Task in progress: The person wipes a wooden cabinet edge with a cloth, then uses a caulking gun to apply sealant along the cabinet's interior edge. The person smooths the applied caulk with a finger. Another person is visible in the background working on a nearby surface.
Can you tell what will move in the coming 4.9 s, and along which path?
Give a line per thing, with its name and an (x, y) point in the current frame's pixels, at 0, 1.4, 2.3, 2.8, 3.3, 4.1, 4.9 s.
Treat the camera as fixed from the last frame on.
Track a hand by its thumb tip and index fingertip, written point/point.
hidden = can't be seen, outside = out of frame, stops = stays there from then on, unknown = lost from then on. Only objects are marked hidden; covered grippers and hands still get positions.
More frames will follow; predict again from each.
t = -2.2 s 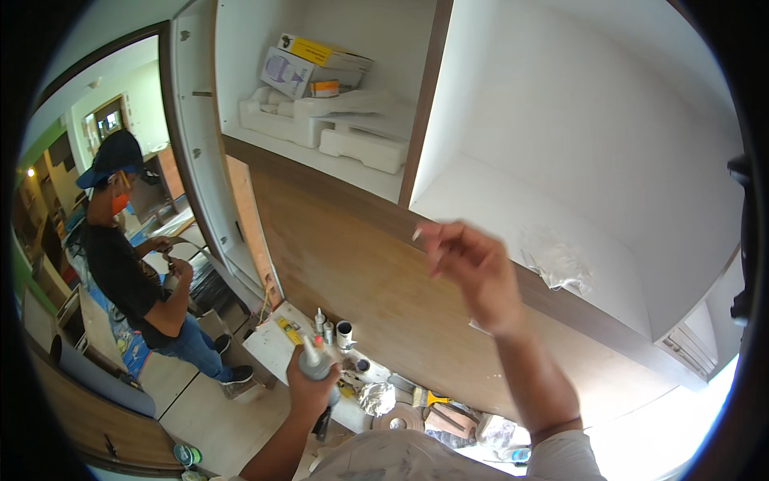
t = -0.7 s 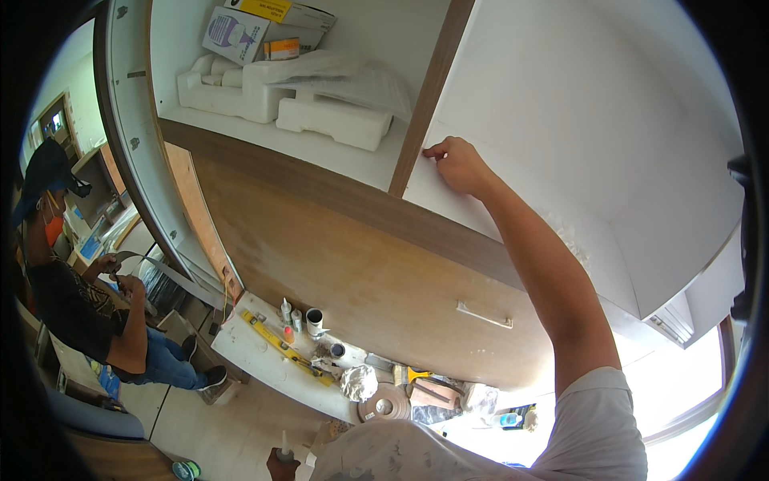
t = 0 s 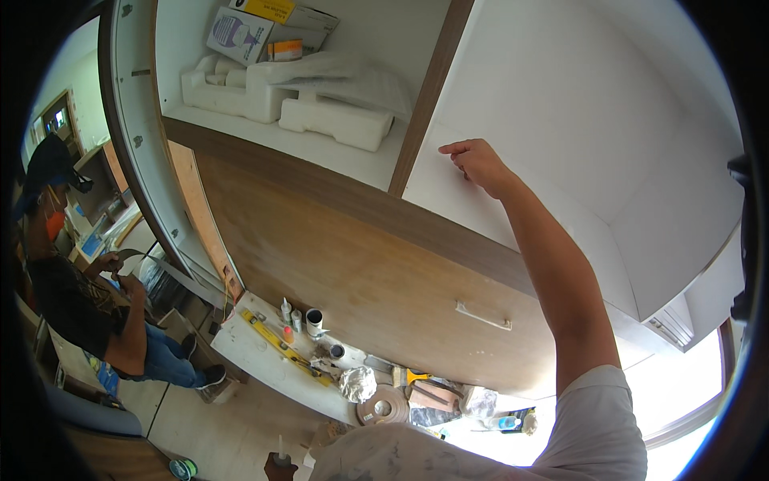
caulking gun with sealant cartridge: (282, 462) (284, 453) (294, 410) (454, 467) (478, 400) (453, 377) (394, 406)
left hand: (295, 466)/(281, 458) (296, 459)/(282, 449) (310, 397)/(281, 384) outside (526, 410)/(488, 383) (488, 381)/(459, 360) (420, 375)/(387, 372)
right hand: (459, 162)/(440, 157) (469, 194)/(443, 182) (559, 275)/(576, 279) (467, 441)/(442, 422) (510, 416)/(497, 427) (485, 395)/(479, 414) (447, 395)/(456, 378)

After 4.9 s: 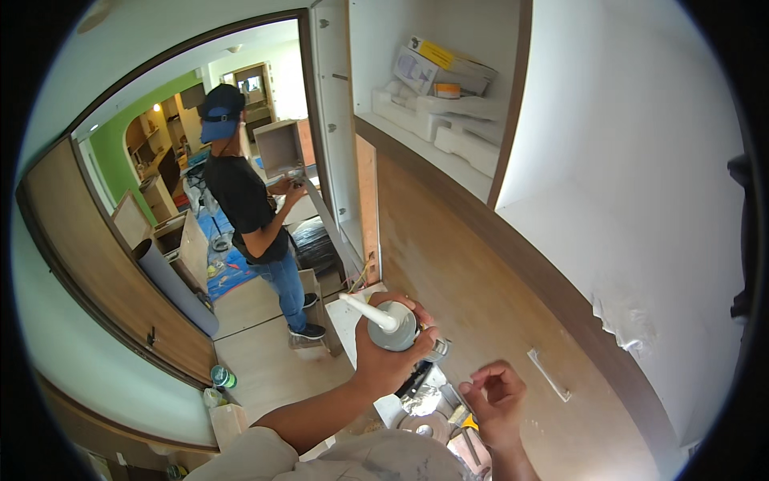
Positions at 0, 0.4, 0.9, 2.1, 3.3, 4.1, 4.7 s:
caulking gun with sealant cartridge: (402, 340) (386, 337) (387, 324) (306, 403) (305, 406) (312, 405) (304, 406)
left hand: (438, 334)/(413, 307) (423, 335)/(406, 315) (417, 327)/(403, 306) (313, 413)/(308, 400) (311, 415)/(306, 402) (317, 415)/(312, 402) (309, 417)/(305, 404)
right hand: (457, 390)/(473, 379) (381, 331)/(383, 298) (388, 293)/(384, 275) (540, 206)/(533, 205) (528, 215)/(523, 212) (545, 213)/(538, 209) (536, 211)/(529, 208)

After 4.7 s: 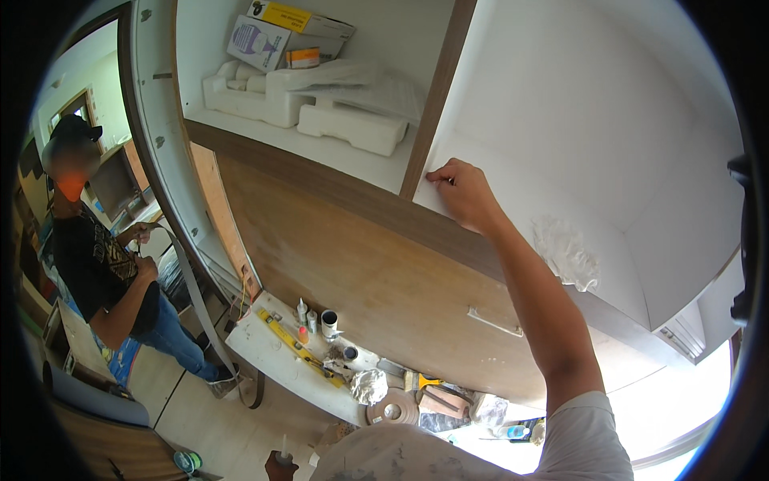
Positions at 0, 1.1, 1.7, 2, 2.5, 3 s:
caulking gun with sealant cartridge: (284, 459) (296, 453) (297, 430) (298, 412) (475, 400) (477, 381)
left hand: (296, 466)/(282, 456) (308, 459)/(294, 449) (298, 452)/(289, 451) (313, 412)/(297, 401) (467, 458)/(417, 415) (518, 380)/(489, 356)
right hand: (443, 181)/(431, 178) (456, 212)/(436, 210) (566, 282)/(566, 272) (571, 292)/(584, 293) (508, 419)/(467, 412) (505, 402)/(496, 420)

